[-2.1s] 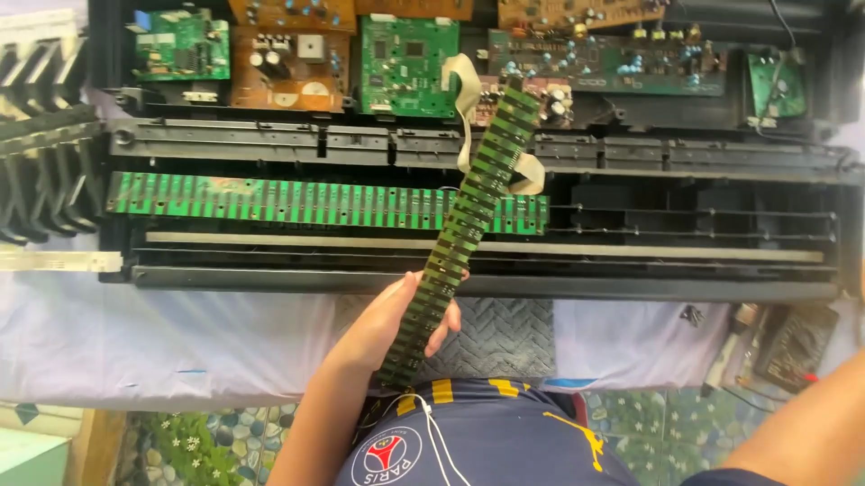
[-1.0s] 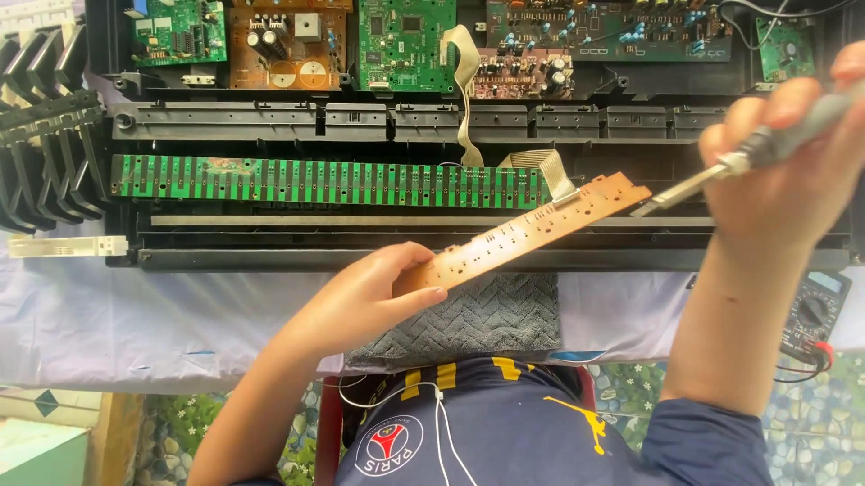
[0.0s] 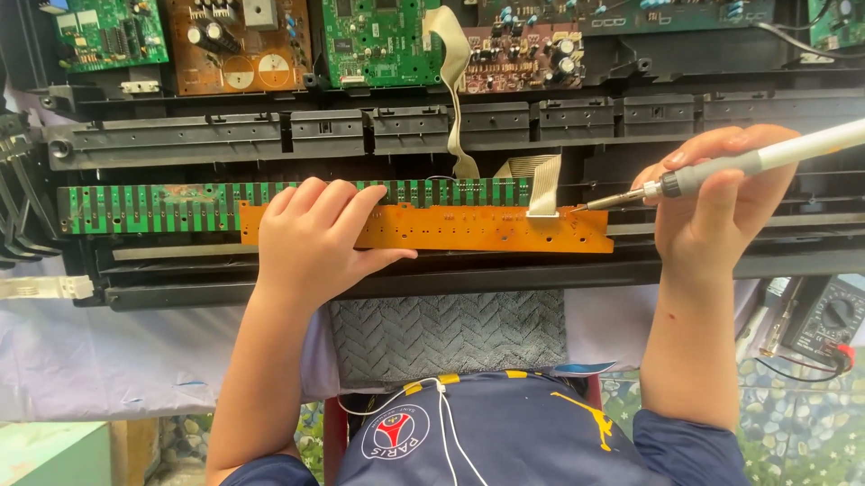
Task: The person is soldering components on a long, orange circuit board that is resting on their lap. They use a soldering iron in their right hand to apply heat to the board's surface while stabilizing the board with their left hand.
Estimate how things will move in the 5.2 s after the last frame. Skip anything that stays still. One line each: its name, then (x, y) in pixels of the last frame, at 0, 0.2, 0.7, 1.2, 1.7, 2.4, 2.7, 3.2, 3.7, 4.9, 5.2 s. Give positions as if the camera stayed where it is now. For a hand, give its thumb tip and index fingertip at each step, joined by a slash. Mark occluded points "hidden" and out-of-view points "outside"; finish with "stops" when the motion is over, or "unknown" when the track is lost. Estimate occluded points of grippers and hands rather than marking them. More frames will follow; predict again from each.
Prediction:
long orange circuit board: (427, 227) (429, 226) (421, 227) (424, 224) (433, 233) (435, 235) (434, 236) (433, 236) (430, 238) (436, 245) (435, 245)
white and grey soldering iron: (743, 165) (730, 170) (713, 158) (707, 161) (704, 170) (706, 176) (699, 176) (696, 172) (691, 175) (693, 173) (697, 179)
left hand: (420, 250)/(373, 195) (410, 241)/(374, 200) (414, 249)/(380, 204) (418, 243)/(392, 205) (433, 250)/(401, 219) (423, 236)/(401, 224) (421, 236)/(401, 224) (420, 253)/(402, 222) (407, 252)/(398, 219) (360, 215)/(392, 220) (374, 208)/(399, 214)
right hand: (730, 172)/(727, 149) (722, 176)/(723, 150) (688, 167)/(697, 147) (684, 167)/(695, 146) (684, 164)/(698, 154) (692, 168)/(706, 154) (683, 171)/(699, 155) (681, 169)/(696, 153) (692, 164)/(695, 149) (701, 166)/(693, 145) (707, 174)/(698, 150)

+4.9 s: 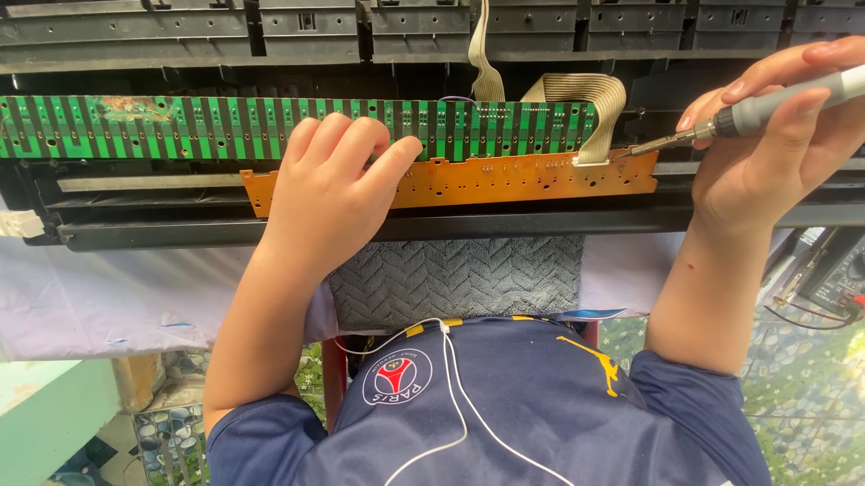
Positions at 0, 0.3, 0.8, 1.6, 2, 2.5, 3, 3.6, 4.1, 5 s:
white and grey soldering iron: (797, 100) (800, 108) (791, 105) (791, 123) (790, 140) (790, 143) (787, 139) (805, 166) (764, 200) (736, 222)
left hand: (360, 143)/(401, 151) (378, 134)/(408, 142) (389, 128)/(406, 134) (381, 118)/(381, 119) (360, 114)/(377, 115) (301, 99)/(316, 96) (260, 90)/(277, 91) stops
right hand: (818, 91)/(804, 61) (821, 102)/(809, 67) (800, 102)/(796, 63) (782, 118)/(795, 85) (768, 133)/(796, 102) (768, 134)/(795, 107) (774, 132)/(802, 97) (839, 169)/(798, 150) (715, 202)/(768, 172) (680, 218)/(734, 192)

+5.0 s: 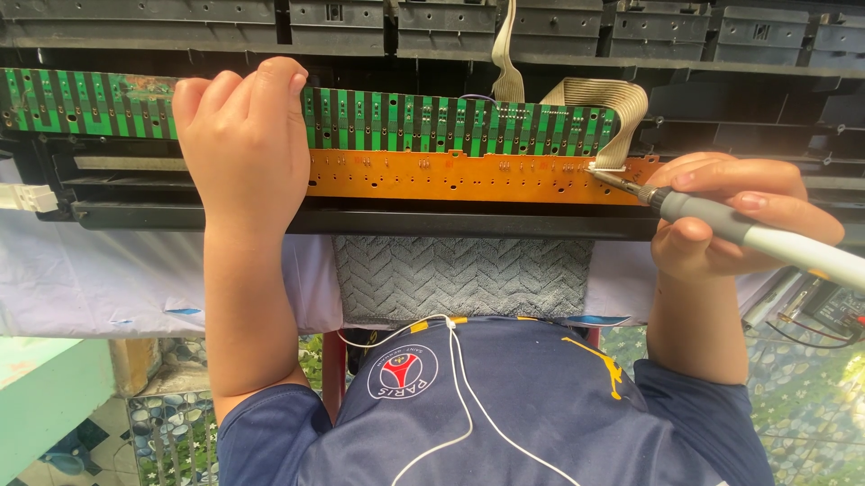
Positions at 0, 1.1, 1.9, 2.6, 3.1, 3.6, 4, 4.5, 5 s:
white and grey soldering iron: (750, 234) (742, 224) (738, 220) (738, 221) (728, 218) (729, 220) (719, 222) (720, 219) (721, 215)
right hand: (695, 226)/(750, 204) (690, 219)/(743, 195) (687, 219)/(737, 192) (696, 225)/(744, 197) (682, 221)/(730, 191) (680, 222)/(725, 192) (671, 226)/(715, 193) (674, 223)/(718, 193) (678, 220)/(717, 189)

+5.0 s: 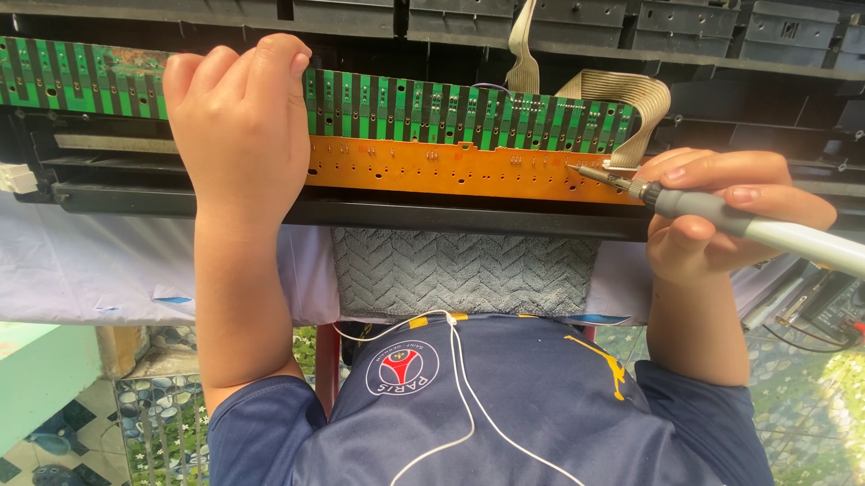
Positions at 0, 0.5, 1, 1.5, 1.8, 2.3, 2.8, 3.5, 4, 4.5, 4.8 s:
white and grey soldering iron: (746, 225) (750, 227) (729, 222) (731, 221) (730, 218) (731, 222) (728, 221) (701, 233) (707, 230) (707, 228) (695, 235)
right hand: (701, 230)/(743, 198) (706, 232)/(745, 204) (682, 227)/(722, 197) (682, 225)/(720, 195) (683, 222)/(724, 191) (686, 225)/(717, 194) (684, 227)/(719, 196) (653, 233)/(691, 210) (662, 232)/(699, 207) (666, 230)/(703, 200) (648, 238)/(683, 213)

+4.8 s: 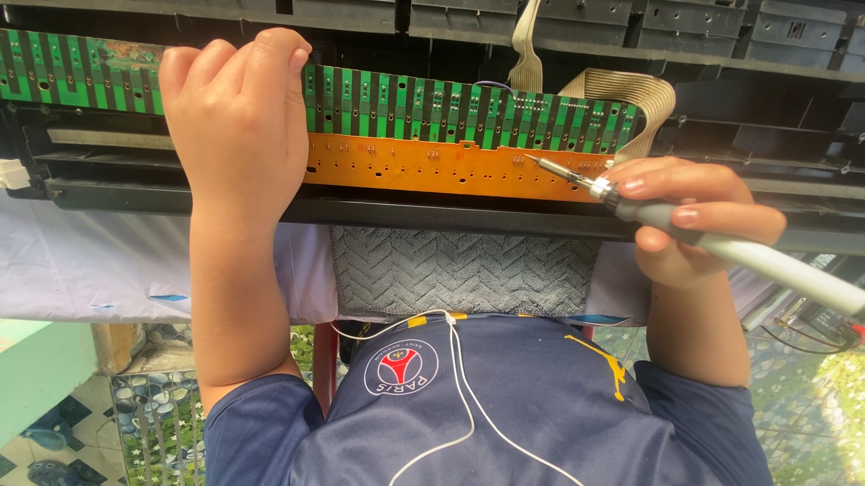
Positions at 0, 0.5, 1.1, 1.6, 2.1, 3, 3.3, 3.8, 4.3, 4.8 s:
white and grey soldering iron: (701, 236) (693, 238) (694, 240) (685, 237) (697, 230) (689, 231) (683, 233) (683, 229) (689, 230) (695, 233)
left hand: (277, 47)/(294, 62) (275, 49)/(294, 60) (276, 51)/(293, 61) (276, 50)/(293, 60) (271, 51)/(291, 60) (269, 53)/(292, 62) (272, 52)/(292, 61) (296, 53)/(300, 59) (272, 53)/(292, 62) (275, 53)/(292, 61)
right hand: (653, 240)/(689, 214) (643, 239)/(679, 215) (645, 244)/(675, 218) (641, 236)/(658, 215) (654, 230)/(675, 208) (644, 230)/(666, 210) (637, 234)/(657, 216) (636, 236)/(653, 217) (644, 236)/(668, 211) (651, 234)/(675, 210)

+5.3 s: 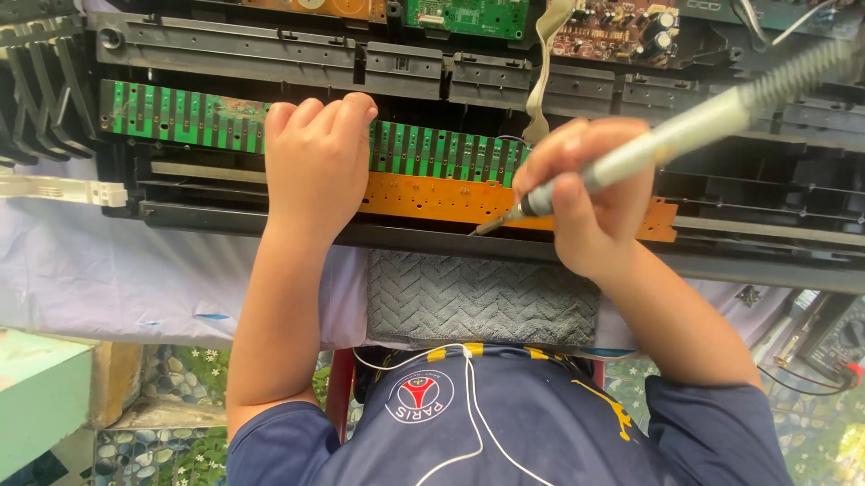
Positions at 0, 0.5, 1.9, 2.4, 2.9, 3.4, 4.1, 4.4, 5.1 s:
long orange circuit board: (487, 204) (473, 200) (472, 200) (469, 203) stops
white and grey soldering iron: (635, 155) (583, 148) (591, 163) (586, 165) (590, 165) (588, 160) (585, 172) (590, 165) (580, 176)
left hand: (357, 110)/(367, 117) (364, 107)/(363, 111) (385, 115)/(360, 124) (374, 112)/(363, 124) (373, 112)/(364, 122) (364, 108)/(360, 118) stops
right hand: (564, 183)/(573, 160) (529, 158)/(536, 132) (549, 163)/(564, 139) (546, 165)/(560, 141) (545, 161)/(560, 136) (553, 154)/(567, 130) (545, 168)/(561, 145) (547, 164)/(562, 138) (534, 170)/(550, 148)

